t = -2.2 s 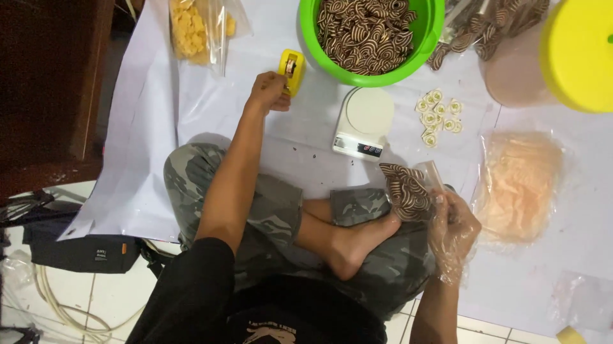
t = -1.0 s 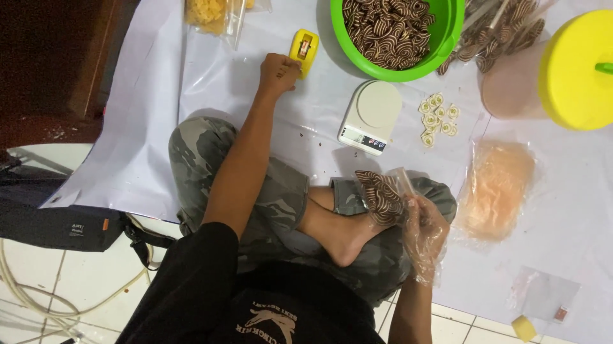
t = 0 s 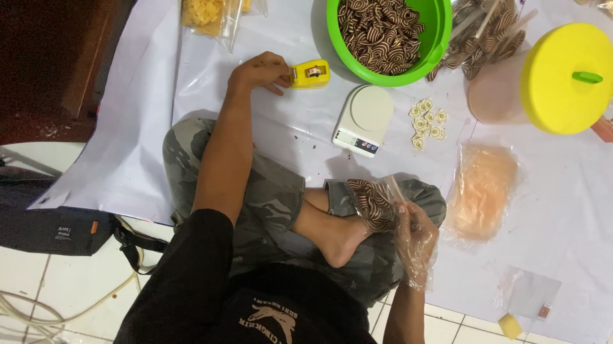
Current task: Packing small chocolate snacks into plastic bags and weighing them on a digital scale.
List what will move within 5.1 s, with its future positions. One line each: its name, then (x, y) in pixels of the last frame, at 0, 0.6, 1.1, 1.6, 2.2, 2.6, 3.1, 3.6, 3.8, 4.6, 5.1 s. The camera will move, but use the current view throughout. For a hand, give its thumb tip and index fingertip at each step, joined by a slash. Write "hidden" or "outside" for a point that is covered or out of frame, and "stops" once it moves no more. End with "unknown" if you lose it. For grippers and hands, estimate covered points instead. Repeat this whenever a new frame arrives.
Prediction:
yellow tape dispenser: (310, 74) (313, 72) (317, 71) (326, 71) stops
clear bag of striped chocolate snacks: (374, 204) (370, 202) (370, 204) (374, 207) (398, 220) (415, 236) (419, 234) (429, 242) (419, 232) (483, 15) (459, 21)
left hand: (288, 70)/(286, 69) (289, 70)/(285, 73) (291, 71)/(292, 75) (285, 76)/(283, 81) (394, 195)/(401, 196) (408, 210)/(403, 208) (419, 218)/(391, 206) (420, 222)/(417, 219) (412, 217)/(408, 211) (472, 14)/(464, 12) outside
right hand: (399, 208)/(399, 202) (393, 206)/(392, 202) (398, 204)/(395, 204) (403, 212)/(400, 210) (423, 225)/(411, 217) (448, 255)/(437, 242) (455, 248)/(444, 239) (467, 252)/(461, 242) (439, 240)/(444, 236) (472, 238)/(484, 229) (469, 222)/(481, 213)

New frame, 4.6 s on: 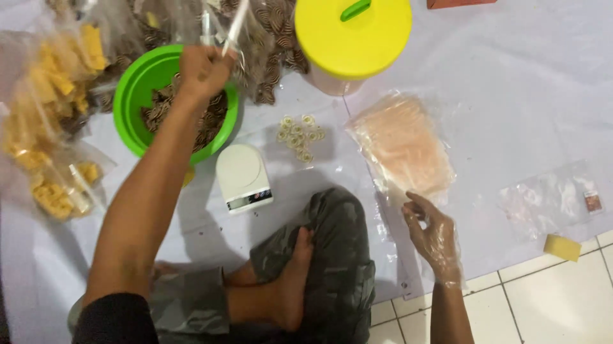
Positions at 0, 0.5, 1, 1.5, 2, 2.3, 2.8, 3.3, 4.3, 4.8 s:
clear bag of striped chocolate snacks: (244, 50) (257, 52) (292, 90) (285, 103) (283, 70) (265, 50) hidden hidden hidden hidden
clear bag of striped chocolate snacks: hidden hidden hidden hidden hidden (256, 87) (256, 87) (283, 102) (267, 65) (270, 80)
left hand: (234, 59)/(231, 61) (248, 26)/(244, 35) (283, 88)/(269, 84) (271, 112)/(241, 110) (270, 63)/(268, 71) (274, 36)/(284, 23) (276, 86)/(274, 50) (267, 118)/(253, 118) (261, 44)/(254, 47) (261, 84)/(243, 67)
right hand: (402, 212)/(410, 194) (399, 194)/(408, 175) (389, 187)/(397, 168) (392, 194)/(398, 175) (393, 193)/(400, 178) (397, 191)/(403, 175) (383, 180)/(402, 161) (387, 180)/(400, 164) (395, 174)/(410, 157) (392, 170)/(408, 159)

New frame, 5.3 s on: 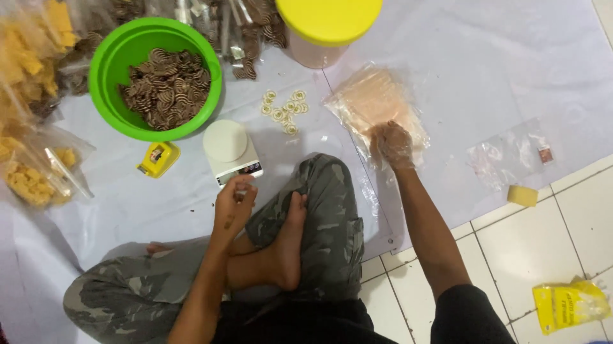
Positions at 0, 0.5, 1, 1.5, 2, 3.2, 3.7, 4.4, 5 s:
clear plastic snack bag: hidden hidden hidden hidden (382, 126) (252, 216) (203, 258) (160, 254) (152, 264)
left hand: (251, 187)/(251, 178) (220, 227)/(223, 218) (227, 239)/(227, 227) (221, 245)/(222, 235) (221, 247)/(222, 236) (201, 246)/(210, 242) (206, 255)/(203, 273) (157, 276)/(146, 261) (142, 287)/(130, 274)
right hand: (373, 129)/(377, 131) (383, 124)/(395, 131) (384, 135)/(389, 132) (370, 117)/(369, 113) (391, 118)/(381, 105) (286, 139)/(288, 149) (190, 305)/(193, 262) (189, 184)/(189, 180) (227, 95)/(218, 89)

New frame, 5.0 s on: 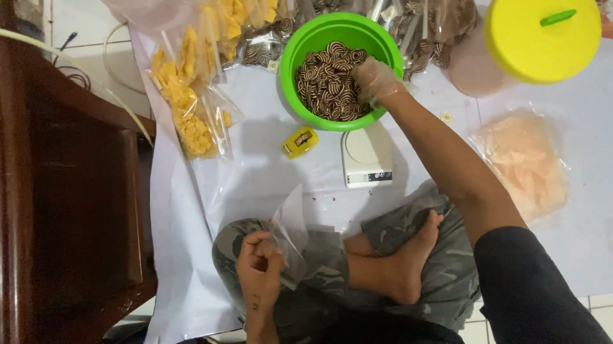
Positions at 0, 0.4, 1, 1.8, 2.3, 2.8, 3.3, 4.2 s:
clear plastic snack bag: (290, 234) (291, 139) (342, 59) (315, 68) (330, 62) (328, 64) (325, 58) (320, 61)
handful of striped chocolate snacks: hidden (358, 68) (348, 46) hidden hidden hidden hidden hidden
handful of striped chocolate snacks: hidden hidden hidden (355, 74) (360, 34) hidden hidden hidden
left hand: (279, 253)/(270, 237) (295, 165)/(270, 127) (338, 72)/(329, 42) (309, 76)/(298, 35) (322, 72)/(312, 38) (315, 67)/(300, 32) (308, 66)/(295, 30) (302, 70)/(289, 36)
right hand: (372, 96)/(365, 88) (357, 82)/(351, 61) (354, 47)/(354, 23) (372, 88)/(362, 84) (369, 36)/(368, 18) (349, 21)/(345, 10) (372, 80)/(365, 76) (346, 103)/(330, 78)

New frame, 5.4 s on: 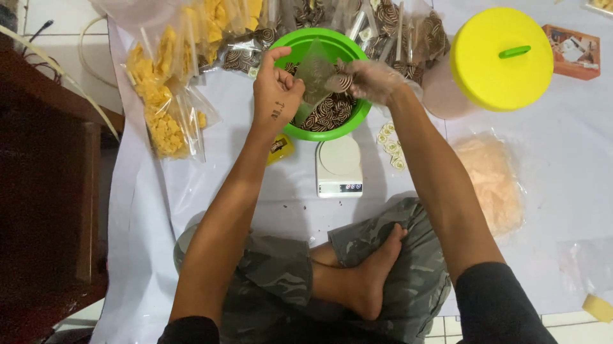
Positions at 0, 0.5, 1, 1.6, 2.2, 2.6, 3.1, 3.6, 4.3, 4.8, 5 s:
clear plastic snack bag: (315, 75) (313, 85) (317, 70) (312, 107) (330, 140) (299, 141) (264, 150) (258, 150) (267, 139) (273, 148) (276, 155)
handful of striped chocolate snacks: (339, 82) (310, 69) hidden hidden hidden hidden hidden hidden hidden hidden hidden
handful of striped chocolate snacks: hidden hidden hidden hidden hidden hidden hidden (322, 100) (314, 100) (274, 126) hidden
left hand: (298, 85)/(288, 52) (298, 81)/(293, 53) (303, 78)/(298, 46) (276, 113)/(281, 79) (314, 181)/(324, 152) (265, 165)/(281, 142) (218, 148)/(242, 135) (214, 146)/(244, 137) (224, 139)/(250, 132) (237, 145)/(270, 139) (250, 158)/(279, 146)
right hand: (346, 70)/(343, 73) (330, 55)/(319, 49) (330, 66)/(328, 44) (322, 74)/(315, 68) (336, 100)/(334, 94) (325, 98)/(326, 93) (328, 105)/(325, 97) (316, 111)/(324, 103) (322, 98)/(322, 98) (278, 136)/(261, 121) (279, 146)/(259, 117)

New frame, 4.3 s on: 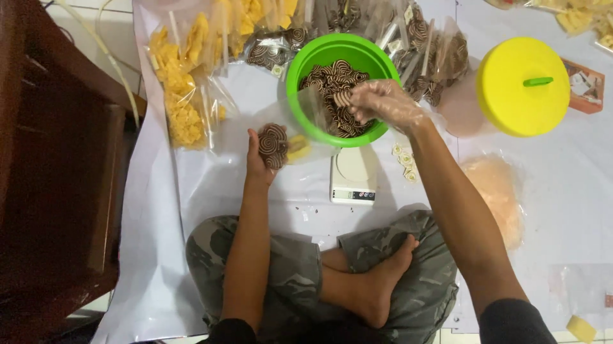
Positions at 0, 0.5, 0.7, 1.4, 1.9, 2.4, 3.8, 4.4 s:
clear plastic snack bag: (287, 134) (299, 142) (303, 149) (349, 209) (357, 212) (376, 225) (280, 151) (284, 152)
handful of striped chocolate snacks: (344, 98) (314, 119) hidden hidden hidden hidden hidden hidden
handful of striped chocolate snacks: hidden hidden hidden hidden hidden hidden (347, 72) (332, 94)
left hand: (245, 130)/(271, 125) (258, 136)/(290, 134) (271, 150)/(299, 142) (300, 182)/(323, 173) (354, 220)/(359, 211) (332, 224)/(354, 193) (241, 149)/(263, 142) (239, 149)/(267, 140)
right hand: (353, 97)/(351, 98) (316, 129)/(301, 112) (319, 138)/(304, 108) (385, 188)/(368, 182) (403, 216)/(398, 177) (414, 220)/(409, 211) (344, 82)/(343, 73) (343, 93)/(344, 96)

